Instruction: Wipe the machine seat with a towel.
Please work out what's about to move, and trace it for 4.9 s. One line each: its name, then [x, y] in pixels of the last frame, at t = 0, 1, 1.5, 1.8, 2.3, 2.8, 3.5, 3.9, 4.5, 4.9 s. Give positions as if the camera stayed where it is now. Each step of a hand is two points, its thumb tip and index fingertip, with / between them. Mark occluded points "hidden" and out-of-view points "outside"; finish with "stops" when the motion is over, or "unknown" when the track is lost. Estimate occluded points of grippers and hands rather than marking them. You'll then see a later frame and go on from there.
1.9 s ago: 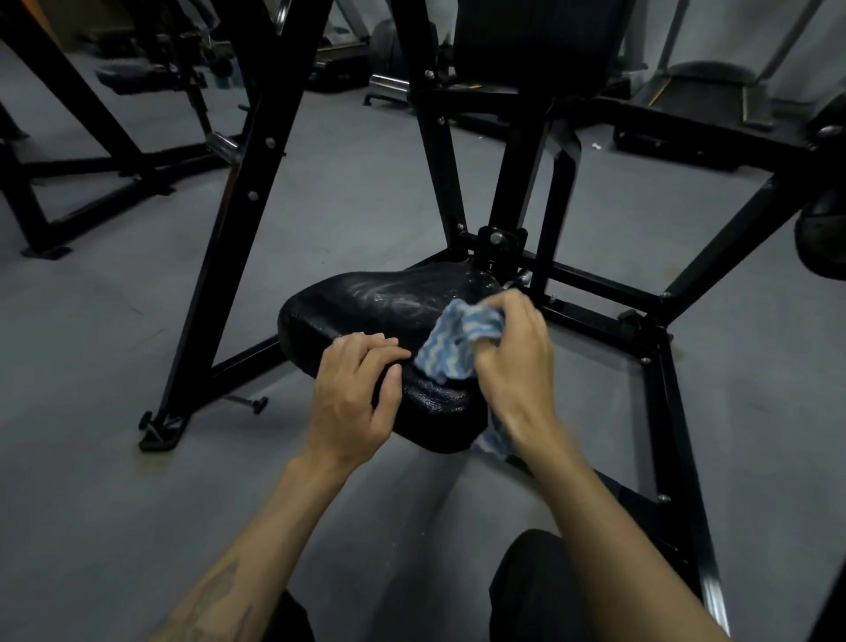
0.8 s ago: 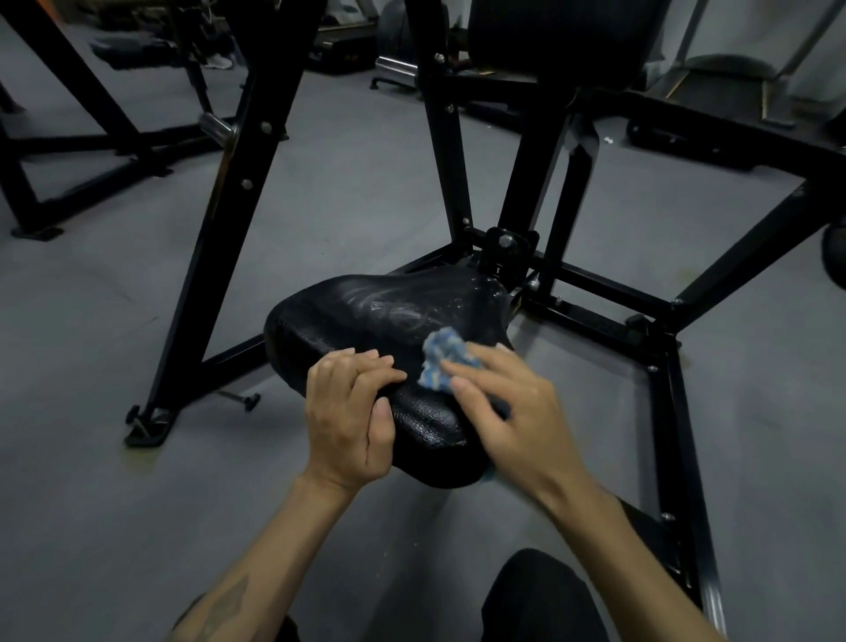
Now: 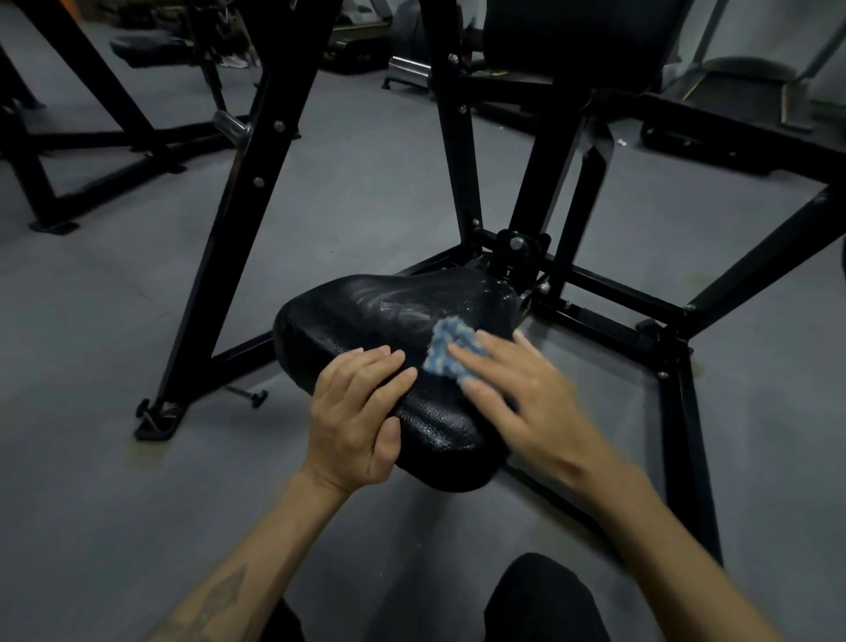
blue and white zigzag towel: [453, 349] [443, 342] [438, 327] [439, 326] [442, 339] [418, 321] [440, 334] [423, 326] [440, 339] [440, 333]
left hand: [395, 400]/[411, 362] [394, 402]/[407, 364] [391, 403]/[401, 364] [391, 402]/[401, 365] [390, 401]/[400, 364] [392, 403]/[399, 366] [373, 384]/[367, 354] [368, 377]/[366, 356] [378, 384]/[368, 363] [346, 355]/[306, 306]
right hand: [467, 374]/[450, 341] [449, 372]/[427, 341] [445, 353]/[423, 323] [430, 353]/[416, 321] [422, 357]/[395, 331] [409, 340]/[387, 315] [386, 349]/[367, 318] [386, 335]/[363, 302] [392, 345]/[399, 314] [376, 341]/[388, 311]

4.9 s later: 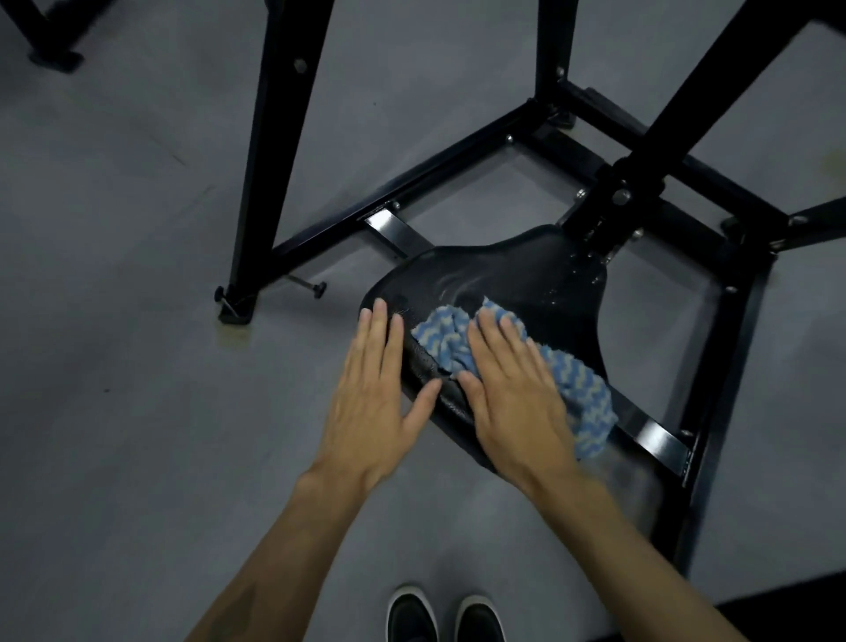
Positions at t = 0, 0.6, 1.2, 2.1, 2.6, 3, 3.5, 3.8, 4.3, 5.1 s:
blue and white zigzag towel: [529, 364] [499, 341] [496, 334] [482, 310] [447, 287] [466, 306] [481, 300] [480, 275] [481, 299] [522, 324]
left hand: [437, 380]/[392, 314] [444, 395]/[389, 326] [440, 399]/[372, 319] [415, 403]/[362, 327] [389, 368]/[369, 320] [405, 327]/[403, 299] [421, 297]/[426, 291] [414, 308]/[423, 294] [424, 305]/[428, 286] [451, 311]/[454, 285]
right hand: [466, 372]/[475, 321] [429, 340]/[428, 298] [437, 324]/[437, 281] [405, 291]/[405, 257] [406, 307]/[423, 253] [451, 341]/[439, 293] [455, 322]/[461, 283] [464, 285]/[472, 250] [460, 315]/[470, 280] [495, 352]/[497, 293]

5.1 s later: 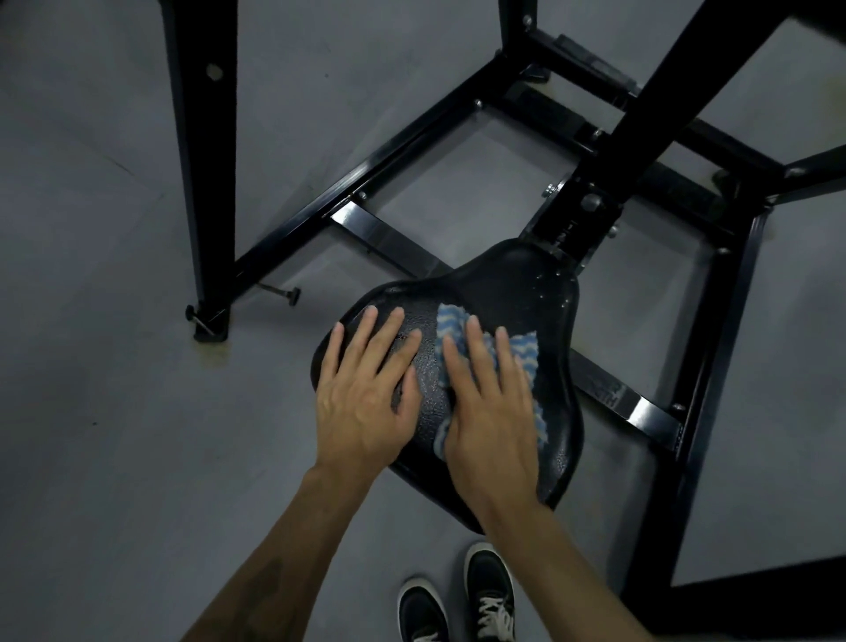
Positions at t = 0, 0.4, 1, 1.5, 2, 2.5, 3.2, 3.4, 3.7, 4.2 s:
blue and white zigzag towel: [486, 368] [470, 360] [523, 379] [523, 380] [535, 371] [536, 376] [539, 372] [554, 331] [550, 329] [557, 310]
left hand: [408, 365]/[411, 330] [409, 362]/[405, 340] [428, 369]/[416, 346] [449, 367]/[440, 342] [446, 370]/[441, 339] [440, 368]/[443, 334] [474, 370]/[456, 343] [473, 366]/[465, 338] stops
right hand: [461, 401]/[457, 336] [434, 375]/[438, 332] [494, 398]/[506, 352] [494, 398]/[494, 349] [523, 390]/[530, 346] [504, 394]/[522, 349] [528, 389]/[541, 348] [543, 348]/[564, 309] [536, 346]/[558, 312] [546, 310]/[573, 278]

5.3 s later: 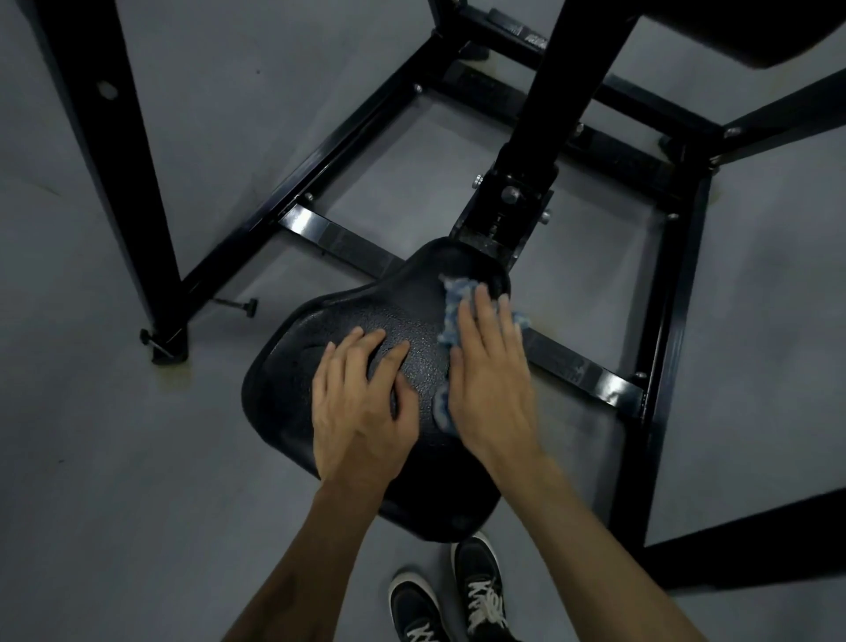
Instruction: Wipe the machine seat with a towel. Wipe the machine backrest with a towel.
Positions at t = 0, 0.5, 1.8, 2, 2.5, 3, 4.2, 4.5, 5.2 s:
blue and white zigzag towel: [473, 331] [467, 299] [444, 319] [460, 293] [456, 288] [452, 288] [440, 305] [455, 298] [440, 315]
left hand: [393, 375]/[394, 344] [391, 372]/[391, 343] [382, 373]/[373, 339] [382, 374]/[371, 341] [380, 373]/[375, 342] [375, 374]/[374, 344] [376, 376]/[378, 348] [383, 375]/[384, 346] [408, 276]/[402, 242]
right hand: [462, 346]/[471, 301] [453, 307]/[469, 266] [431, 351]/[414, 304] [427, 302]/[430, 258] [425, 294]/[422, 247] [418, 299]/[411, 247] [413, 323]/[404, 286] [432, 350]/[437, 274] [425, 297]/[420, 247]

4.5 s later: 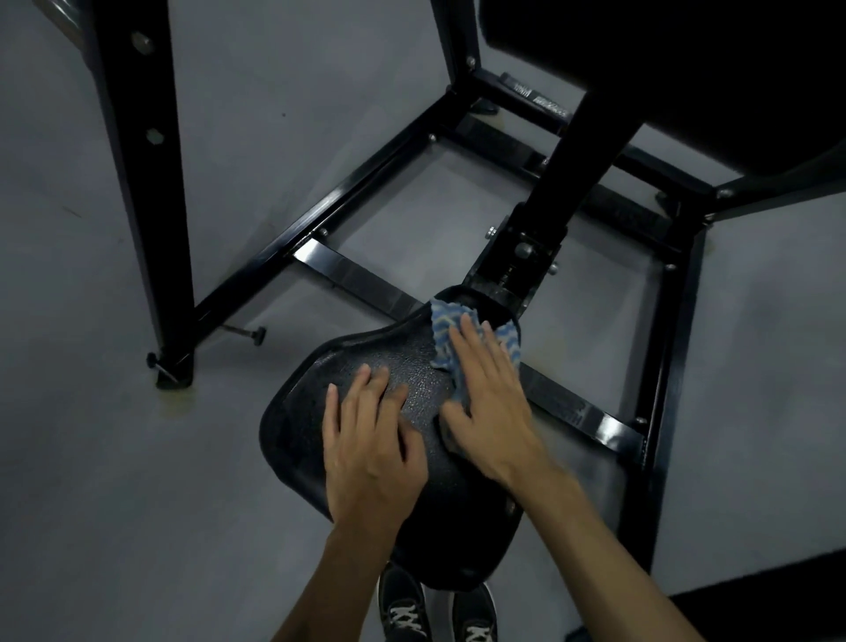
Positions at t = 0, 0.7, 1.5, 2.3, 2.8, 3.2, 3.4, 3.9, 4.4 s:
blue and white zigzag towel: [471, 347] [455, 362] [659, 240] [753, 124] [736, 141] [738, 135] [825, 38] [723, 135] [703, 38]
left hand: [398, 418]/[399, 389] [426, 324]/[422, 292] [577, 175]/[578, 44] [591, 94]/outside [585, 96]/outside [576, 95]/outside [576, 87]/outside [570, 82]/outside [551, 80]/outside
right hand: [448, 396]/[453, 323] [442, 345]/[438, 297] [676, 223]/[743, 151] [694, 110]/outside [691, 141]/[787, 22] [703, 135]/[816, 2] outside [688, 117]/outside [649, 27]/outside

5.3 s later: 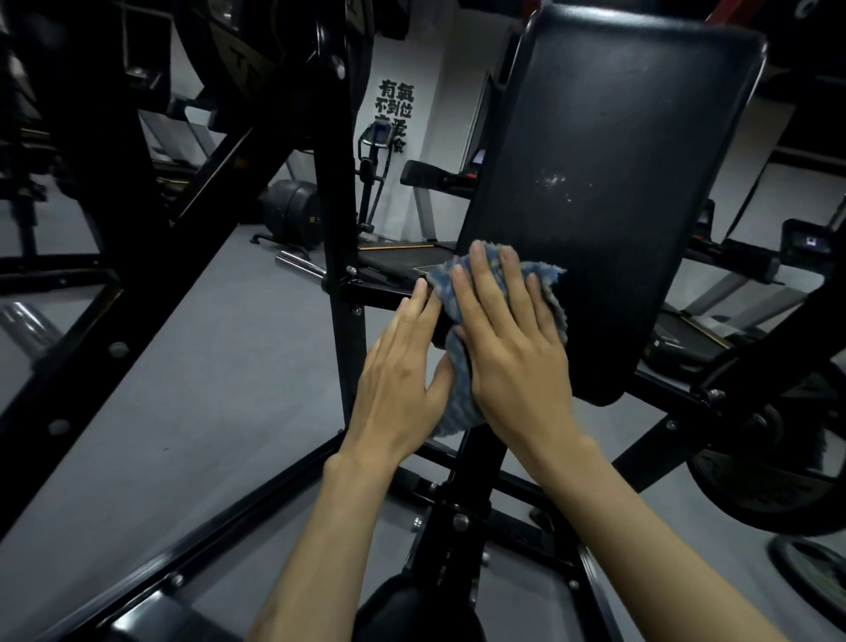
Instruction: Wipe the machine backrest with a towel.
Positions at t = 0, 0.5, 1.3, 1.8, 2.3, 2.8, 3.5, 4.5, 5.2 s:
blue and white zigzag towel: [492, 318] [483, 353] [531, 311] [518, 282] [520, 285] [544, 296] [593, 304] [616, 316] [632, 278]
left hand: [452, 349]/[436, 282] [440, 347]/[425, 287] [480, 360]/[475, 293] [471, 364]/[476, 300] [476, 365]/[478, 299] [484, 366]/[487, 301] [506, 368]/[513, 303] [523, 307]/[534, 250] [527, 290]/[535, 242]
right hand: [470, 321]/[475, 265] [468, 357]/[465, 303] [520, 296]/[528, 237] [510, 254]/[500, 211] [512, 283]/[502, 226] [534, 292]/[530, 235] [587, 301]/[590, 241] [613, 309]/[625, 253] [636, 254]/[648, 202]

